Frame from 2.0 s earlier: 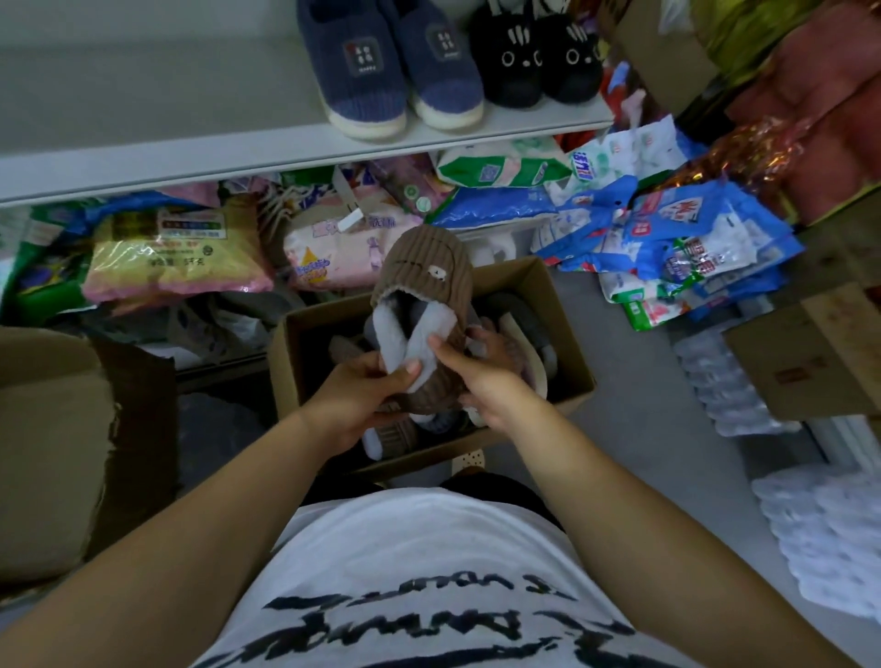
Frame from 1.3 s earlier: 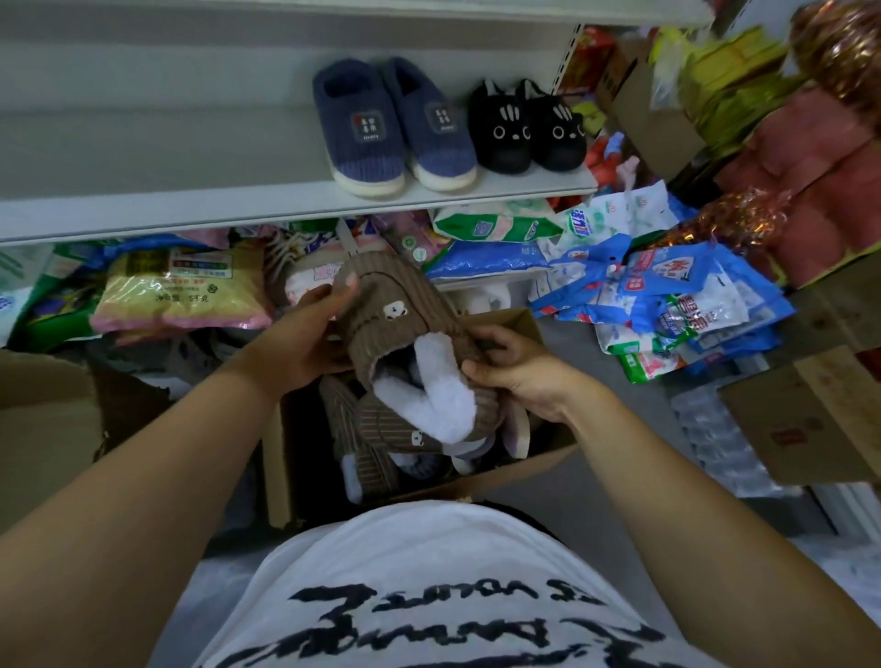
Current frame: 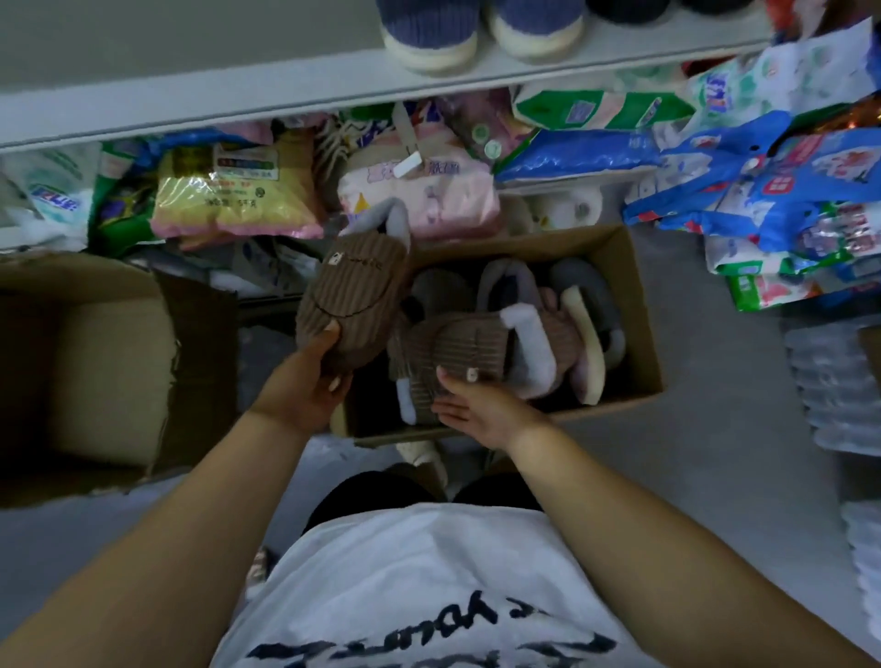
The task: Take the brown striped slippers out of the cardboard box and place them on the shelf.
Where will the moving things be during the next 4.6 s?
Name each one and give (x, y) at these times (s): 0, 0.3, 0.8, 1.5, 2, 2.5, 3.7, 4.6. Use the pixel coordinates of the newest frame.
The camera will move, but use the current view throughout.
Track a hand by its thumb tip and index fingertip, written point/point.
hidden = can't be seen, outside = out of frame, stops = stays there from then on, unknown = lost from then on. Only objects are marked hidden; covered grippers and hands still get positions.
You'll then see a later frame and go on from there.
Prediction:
brown striped slipper with bear: (355, 287) (330, 305) (314, 324) (262, 297) (130, 161) (134, 25) outside (195, 77)
brown striped slipper with bear: (489, 353) (491, 351) (494, 340) (448, 315) (312, 151) (262, 26) outside (299, 81)
purple-gray plush slipper: (507, 287) (507, 287) (507, 287) (507, 287) (507, 287) (507, 287) (507, 287) (499, 308)
left hand: (345, 326)/(343, 324) (320, 350)/(318, 348) (308, 369)/(310, 368) (260, 374)/(250, 358) (127, 220)/(100, 215) (181, 126)/(130, 87) (199, 79)/(149, 60) (371, 358)/(363, 316)
right hand: (433, 372)/(433, 384) (426, 344)/(422, 361) (452, 348)/(458, 359) (484, 367)/(488, 342) (343, 202)/(353, 185) (197, 70)/(323, 75) (262, 70)/(335, 16) (473, 320)/(504, 313)

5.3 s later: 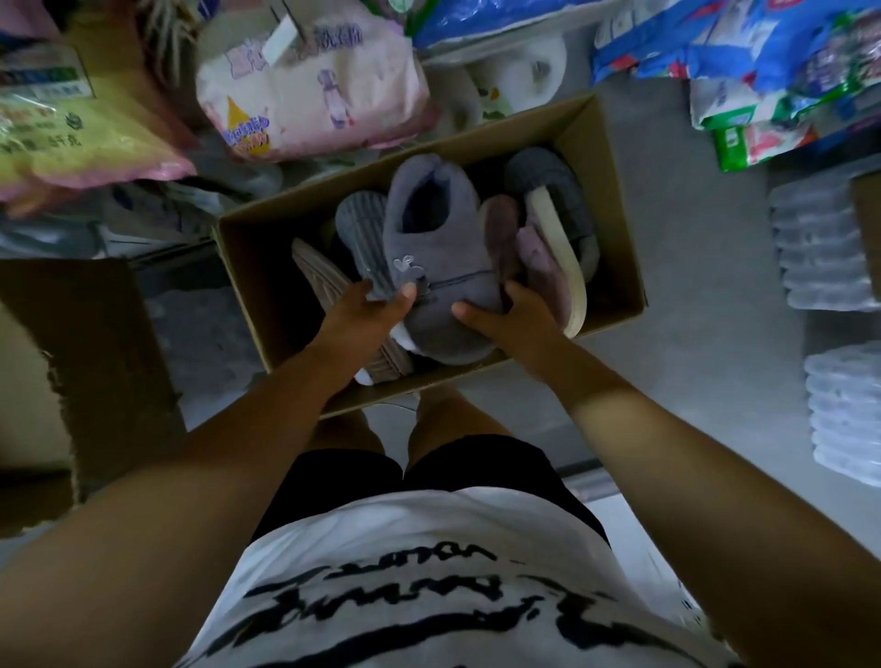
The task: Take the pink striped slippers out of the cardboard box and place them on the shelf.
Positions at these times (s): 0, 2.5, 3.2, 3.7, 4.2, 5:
purple-gray plush slipper: (440, 259) (350, 353) stops
pink striped slipper with bunny: hidden (375, 307) (296, 286) (302, 282) (314, 276) (311, 267)
pink striped slipper with bunny: hidden hidden (449, 268) (449, 268) (449, 268) (426, 251)
pink slipper with cream sole: (551, 262) hidden (438, 302) (462, 294) (529, 273) (525, 281)
left hand: (421, 280)/(402, 285) (371, 307)/(338, 305) (280, 308)/(266, 311) (286, 306)/(276, 307) (301, 302)/(289, 305) (305, 301)/(293, 314)

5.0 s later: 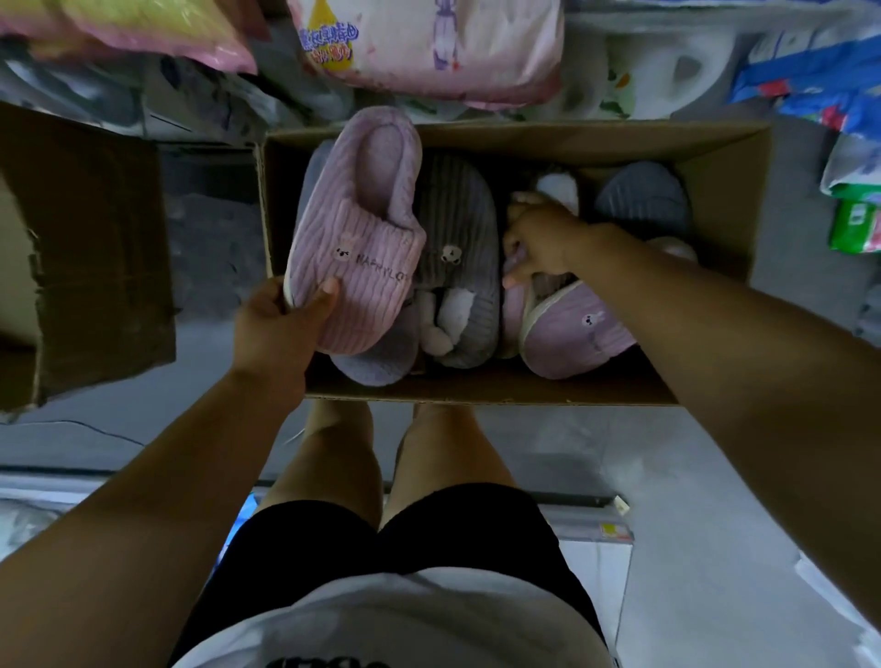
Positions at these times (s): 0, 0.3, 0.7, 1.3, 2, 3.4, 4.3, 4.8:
pink striped slipper with bunny: (358, 234) (360, 234) (330, 237) (247, 260) (233, 291) outside outside outside
pink striped slipper with bunny: (518, 282) (542, 283) (607, 428) (409, 377) (384, 341) hidden hidden outside
left hand: (340, 277)/(321, 279) (337, 278)/(319, 279) (302, 276)/(304, 278) (219, 297)/(242, 302) (201, 347)/(226, 337) outside outside outside
right hand: (498, 285)/(508, 260) (524, 293)/(542, 268) (582, 307)/(607, 289) (395, 336)/(459, 275) (386, 334)/(460, 334) outside outside outside

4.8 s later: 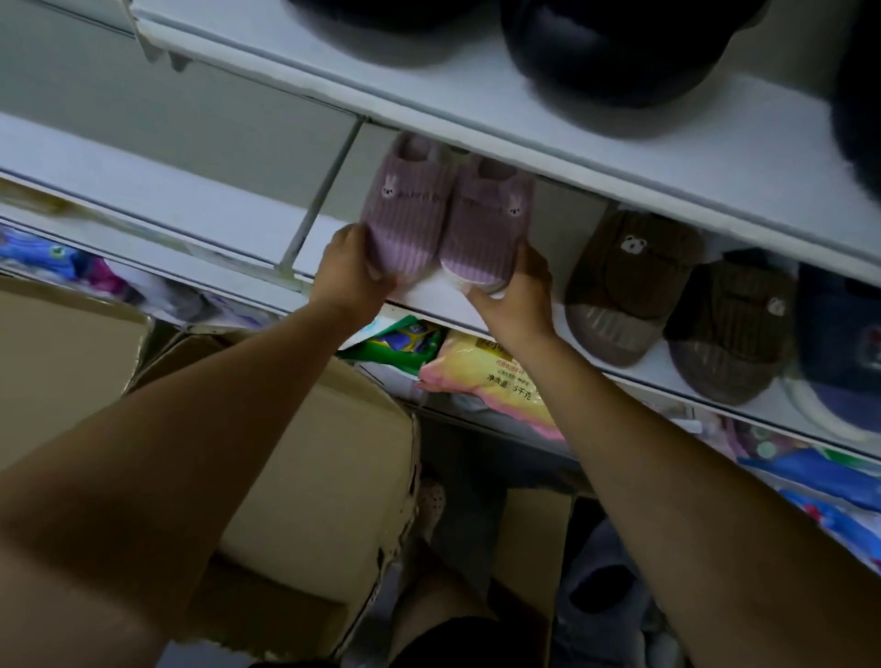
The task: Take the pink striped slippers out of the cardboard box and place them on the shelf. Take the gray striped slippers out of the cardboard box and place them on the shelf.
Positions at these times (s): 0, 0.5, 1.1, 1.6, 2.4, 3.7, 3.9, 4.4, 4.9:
pink slipper with cream sole: (748, 666) (748, 666) (748, 666) (748, 666) (748, 666) (762, 660) (755, 659) (728, 627) (728, 627)
brown striped slipper with fur collar: (707, 591) (707, 591) (707, 591) (707, 591) (707, 591) (707, 591) (707, 591) (715, 614) outside
left hand: (395, 281)/(373, 244) (380, 278)/(360, 230) (319, 465)/(314, 373) outside/(444, 618) outside outside/(634, 660) outside/(627, 653) (659, 666)/(632, 667) outside/(636, 661)
right hand: (463, 293)/(516, 248) (476, 307)/(516, 259) (487, 505)/(553, 427) outside outside (732, 648)/(729, 620) (709, 635)/(707, 611) (727, 639)/(736, 642) outside

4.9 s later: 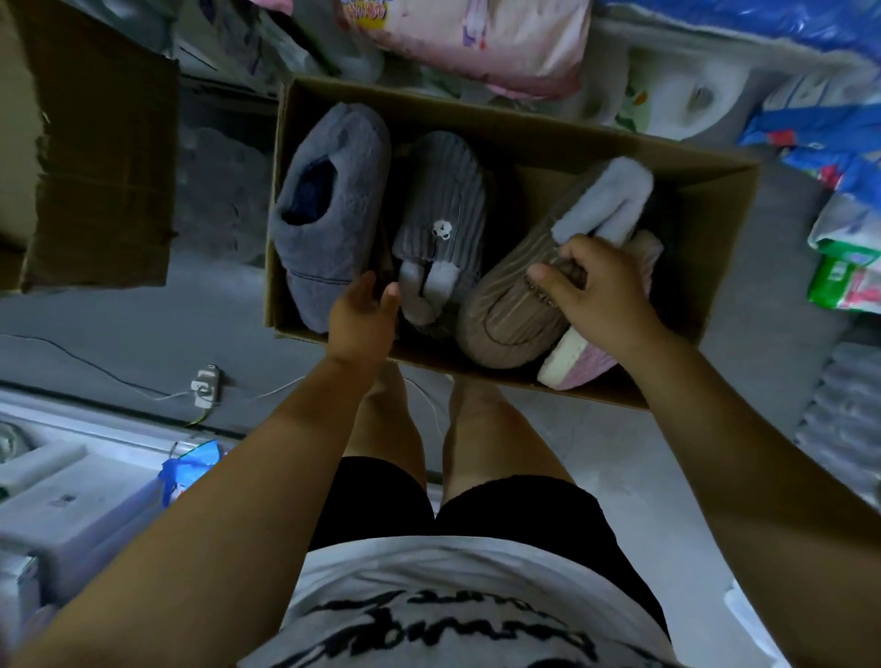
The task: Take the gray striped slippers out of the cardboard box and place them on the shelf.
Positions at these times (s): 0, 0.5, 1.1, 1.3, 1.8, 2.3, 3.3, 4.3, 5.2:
purple-gray plush slipper: (330, 213) (330, 213) (336, 206) (334, 203) (359, 209) stops
brown striped slipper with fur collar: hidden hidden (381, 295) (381, 295) (375, 276) (407, 239) (398, 249) (362, 265) (465, 228)
brown striped slipper with fur collar: (551, 269) (559, 270) (576, 254) (576, 254) (576, 254) (576, 254) (573, 274) (542, 275) hidden
left hand: (394, 283)/(385, 282) (363, 280)/(375, 287) (348, 298)/(299, 283) (357, 303)/(295, 287) (327, 277)/(285, 283) (325, 285)/(305, 290) (414, 303)/(369, 287) (359, 320)/(354, 302) (477, 306)/(464, 263)
right hand: (530, 267)/(552, 278) (528, 264)/(552, 271) (378, 281)/(399, 266) (376, 273)/(401, 273) (373, 283)/(394, 288) (430, 283)/(433, 281) (551, 287)/(579, 284) (588, 266)/(561, 272) (519, 279)/(514, 256)

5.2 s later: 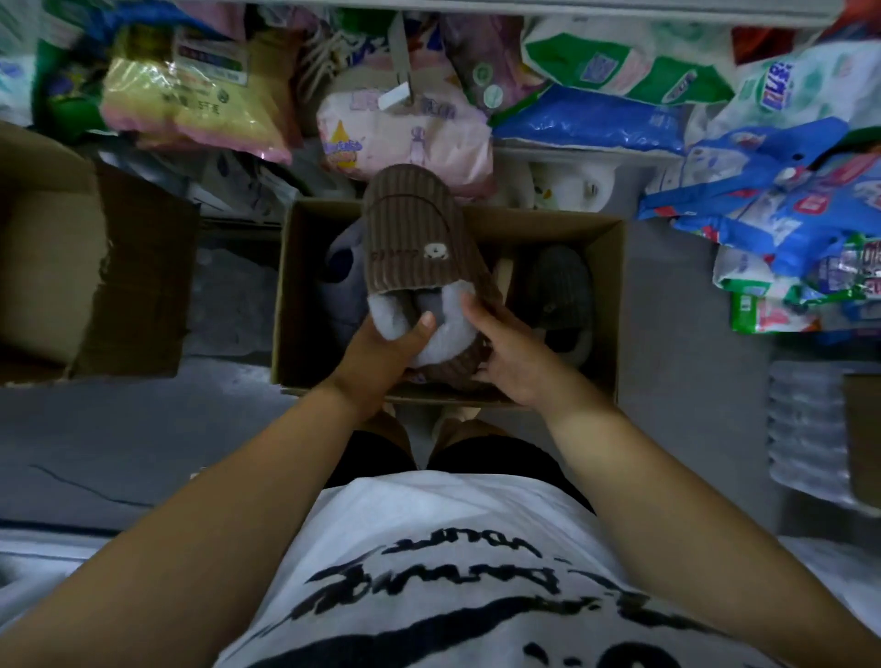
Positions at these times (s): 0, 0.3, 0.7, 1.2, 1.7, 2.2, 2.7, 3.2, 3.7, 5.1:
brown striped slipper with fur collar: (420, 269) (508, 289) (488, 285) (294, 225) (286, 212) (302, 202) (301, 241) (169, 302) outside outside
brown striped slipper with fur collar: hidden hidden hidden (463, 285) (480, 285) (500, 299) (446, 300) (343, 307) outside outside
left hand: (434, 314)/(424, 295) (501, 287)/(496, 293) (454, 228)/(446, 226) (271, 266)/(279, 274) (246, 250)/(260, 260) (254, 237)/(264, 243) (261, 285)/(277, 289) (175, 376)/(205, 358) outside outside
right hand: (458, 291)/(460, 290) (535, 319)/(554, 308) (568, 295)/(563, 294) (430, 253)/(405, 278) (465, 238)/(440, 258) (477, 270)/(471, 286) (408, 297)/(392, 312) (365, 379)/(372, 350) outside outside

